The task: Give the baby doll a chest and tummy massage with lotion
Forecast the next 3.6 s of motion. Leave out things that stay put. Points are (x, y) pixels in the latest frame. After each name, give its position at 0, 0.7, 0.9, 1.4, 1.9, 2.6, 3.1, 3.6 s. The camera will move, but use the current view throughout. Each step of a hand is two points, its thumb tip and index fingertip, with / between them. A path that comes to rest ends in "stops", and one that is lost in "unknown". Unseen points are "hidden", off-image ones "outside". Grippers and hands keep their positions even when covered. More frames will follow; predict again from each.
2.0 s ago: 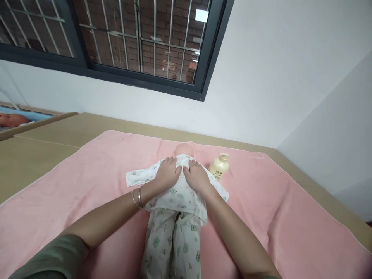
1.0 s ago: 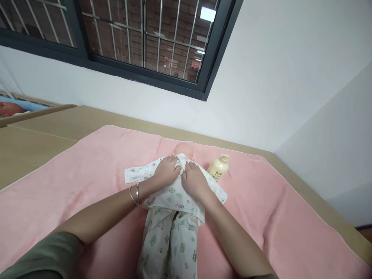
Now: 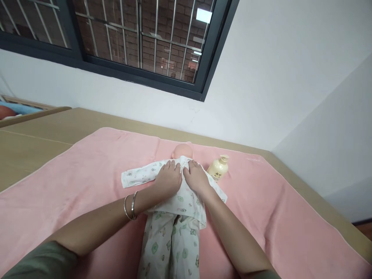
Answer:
left hand: (178, 173)/(179, 164) (176, 166)/(176, 160) (174, 167)/(176, 159) (171, 167)/(177, 159) (175, 167)/(176, 159) (209, 141)/(215, 148) (208, 144)/(218, 150) (187, 149)/(198, 156)
right hand: (185, 166)/(187, 162) (186, 165)/(186, 159) (183, 166)/(183, 156) (180, 169)/(179, 159) (182, 174)/(180, 163) (224, 160)/(226, 149) (216, 158)/(217, 156) (203, 158)/(211, 153)

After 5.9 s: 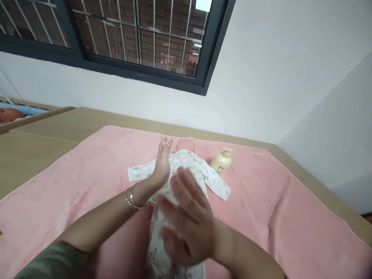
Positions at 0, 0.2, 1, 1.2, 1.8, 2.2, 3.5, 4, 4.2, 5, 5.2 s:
right hand: (161, 229)/(150, 194) (178, 177)/(176, 151) (181, 166)/(182, 156) (181, 163)/(183, 154) (185, 161)/(192, 154) (181, 165)/(179, 155) (186, 168)/(187, 164) (187, 164)/(189, 158) (186, 167)/(188, 160) (186, 163)/(191, 157) (187, 164)/(188, 164)

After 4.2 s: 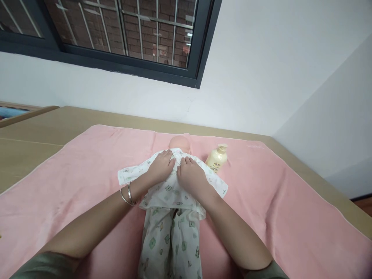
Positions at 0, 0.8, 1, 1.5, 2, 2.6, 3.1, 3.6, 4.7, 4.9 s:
left hand: (173, 157)/(175, 153) (175, 161)/(175, 155) (175, 158)/(175, 153) (175, 160)/(176, 159) (175, 167)/(176, 159) (175, 161)/(175, 153) stops

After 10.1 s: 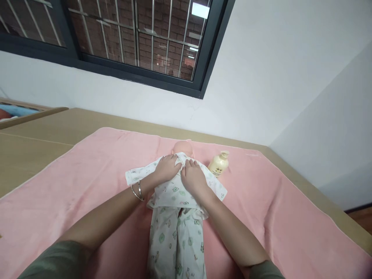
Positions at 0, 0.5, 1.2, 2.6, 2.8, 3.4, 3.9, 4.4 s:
left hand: (179, 163)/(179, 159) (179, 162)/(178, 158) (179, 161)/(175, 158) (172, 155)/(174, 153) (174, 157)/(176, 155) (176, 159)/(177, 157) (204, 145)/(210, 147) (206, 145)/(213, 149)
right hand: (184, 166)/(186, 160) (185, 161)/(186, 160) (184, 166)/(184, 160) (182, 166)/(182, 154) (180, 166)/(181, 155) (184, 168)/(182, 157) (237, 151)/(232, 141) (221, 157)/(219, 155)

